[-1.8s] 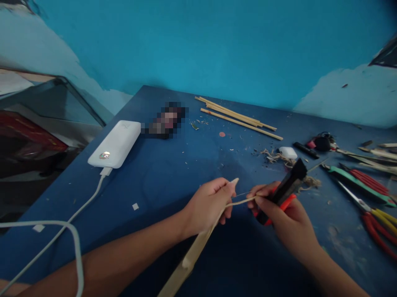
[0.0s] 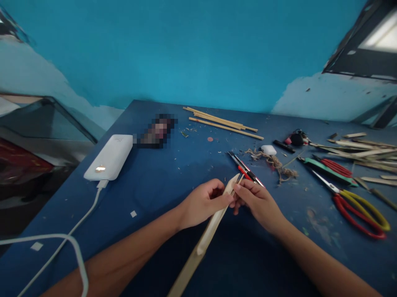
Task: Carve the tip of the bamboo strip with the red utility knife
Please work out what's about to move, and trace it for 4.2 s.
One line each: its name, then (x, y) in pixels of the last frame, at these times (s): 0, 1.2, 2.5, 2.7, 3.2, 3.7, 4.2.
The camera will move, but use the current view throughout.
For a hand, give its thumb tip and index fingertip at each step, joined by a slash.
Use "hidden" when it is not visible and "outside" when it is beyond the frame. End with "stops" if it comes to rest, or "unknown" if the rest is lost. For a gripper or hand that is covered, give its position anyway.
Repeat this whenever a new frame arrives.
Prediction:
long flat bamboo strip: (205, 239) (198, 241) (200, 243) (200, 238) (197, 234) (194, 240) (197, 244)
left hand: (235, 197)/(231, 198) (230, 186)/(231, 207) (226, 184)/(225, 200) (215, 177)/(217, 190) (206, 169)/(209, 181) (216, 175)/(215, 191) (223, 185)/(222, 200)
right hand: (232, 185)/(232, 196) (228, 187)/(230, 201) (236, 189)/(230, 202) (249, 193)/(239, 207) (262, 208)/(246, 215) (247, 190)/(240, 208) (230, 189)/(225, 196)

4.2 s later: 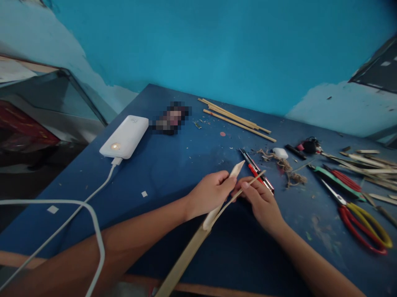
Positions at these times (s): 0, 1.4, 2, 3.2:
long flat bamboo strip: (205, 229) (200, 216) (199, 215) (207, 212)
left hand: (236, 178)/(233, 192) (236, 176)/(232, 188) (232, 171)/(229, 182) (227, 166)/(225, 178)
right hand: (243, 182)/(236, 189) (245, 183)/(248, 185) (245, 190)/(250, 191) (243, 187)/(249, 187)

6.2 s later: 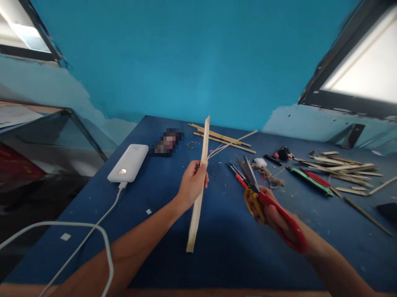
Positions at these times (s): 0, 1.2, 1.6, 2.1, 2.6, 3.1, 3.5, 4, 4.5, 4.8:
scissors with red and yellow handles: (259, 198) (235, 174) (232, 175) (230, 174) (229, 173) (234, 168) (236, 167) (243, 171) (253, 180) (248, 182)
left hand: (207, 164)/(207, 167) (210, 168)/(212, 173) (210, 168)/(211, 175) (211, 167)/(212, 176) (209, 165)/(212, 174) (209, 167)/(211, 174) (207, 167)/(210, 171) (208, 165)/(212, 170) (217, 174)/(216, 175) (213, 173)/(218, 175)
right hand: (264, 203)/(255, 193) (231, 188)/(233, 167) (230, 191)/(232, 169) (223, 184)/(229, 170) (227, 181)/(226, 172) (229, 174)/(231, 171) (229, 175)/(233, 167) (240, 178)/(237, 178) (269, 176)/(253, 196) (273, 166)/(252, 202)

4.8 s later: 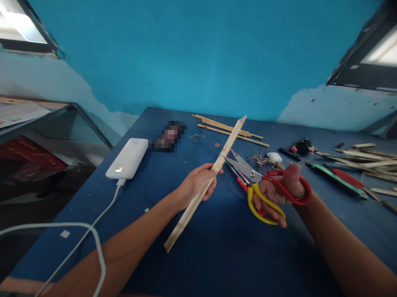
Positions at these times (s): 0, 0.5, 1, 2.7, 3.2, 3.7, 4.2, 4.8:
long flat bamboo strip: (207, 183) (211, 179) (213, 181) (200, 191) (205, 185) (209, 173) (203, 179) (205, 173)
scissors with red and yellow handles: (258, 181) (254, 185) (252, 185) (240, 185) (246, 179) (245, 182) (239, 184) (238, 185)
left hand: (216, 172)/(222, 174) (214, 173)/(223, 176) (216, 176)/(226, 177) (212, 168)/(216, 169) (215, 165)/(220, 167) (213, 164)/(221, 165) (211, 162)/(219, 165) (211, 161)/(217, 166)
right hand: (291, 165)/(262, 206) (284, 167)/(252, 207) (278, 168)/(255, 211) (230, 198)/(244, 202) (267, 166)/(251, 205) (279, 177)/(243, 211) (234, 209)/(237, 199) (234, 214)/(238, 192)

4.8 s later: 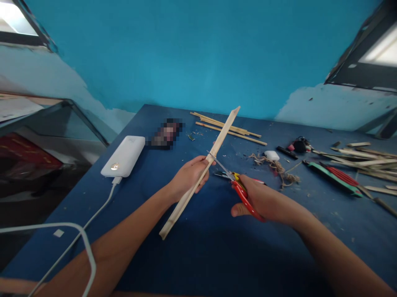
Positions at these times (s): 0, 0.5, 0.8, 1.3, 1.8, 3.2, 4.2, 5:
long flat bamboo strip: (203, 172) (202, 172) (199, 175) (207, 175) (201, 179) (209, 192) (198, 188) (199, 187)
scissors with red and yellow handles: (236, 183) (234, 188) (233, 188) (250, 191) (247, 172) (233, 170) (230, 167) (277, 174)
left hand: (209, 159)/(215, 165) (210, 162)/(212, 167) (209, 164)/(213, 169) (216, 188)/(214, 180) (211, 175)/(211, 172) (215, 171)/(218, 175) (207, 161)/(213, 166) (209, 167)/(217, 167)
right hand: (231, 212)/(235, 190) (227, 213)/(231, 189) (232, 216)/(228, 185) (256, 219)/(234, 184) (243, 195)/(241, 167) (227, 179)/(233, 168) (229, 173)/(231, 164) (269, 180)/(276, 176)

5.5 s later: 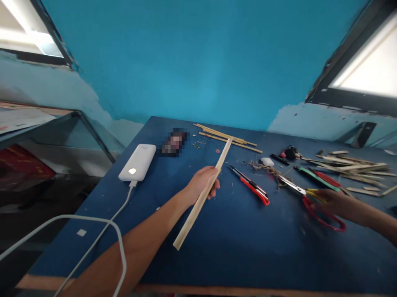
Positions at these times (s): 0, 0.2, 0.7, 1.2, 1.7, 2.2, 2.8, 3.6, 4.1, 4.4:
long flat bamboo strip: (207, 190) (203, 196) (199, 202) (205, 201) (202, 205) (198, 208) (195, 209) (195, 210) (201, 214) (204, 216)
red and black utility knife: (251, 186) (251, 186) (244, 176) (244, 166) (247, 167) (242, 171) stops
scissors with red and yellow handles: (292, 190) (300, 196) (302, 191) stops
left hand: (218, 169)/(221, 173) (216, 167)/(219, 177) (217, 171)/(218, 173) (221, 174)/(221, 180) (222, 177)/(221, 183) (216, 182)/(220, 179) (215, 171)/(217, 175) (215, 167)/(217, 175) (220, 177)/(224, 178) (225, 180)/(229, 183)

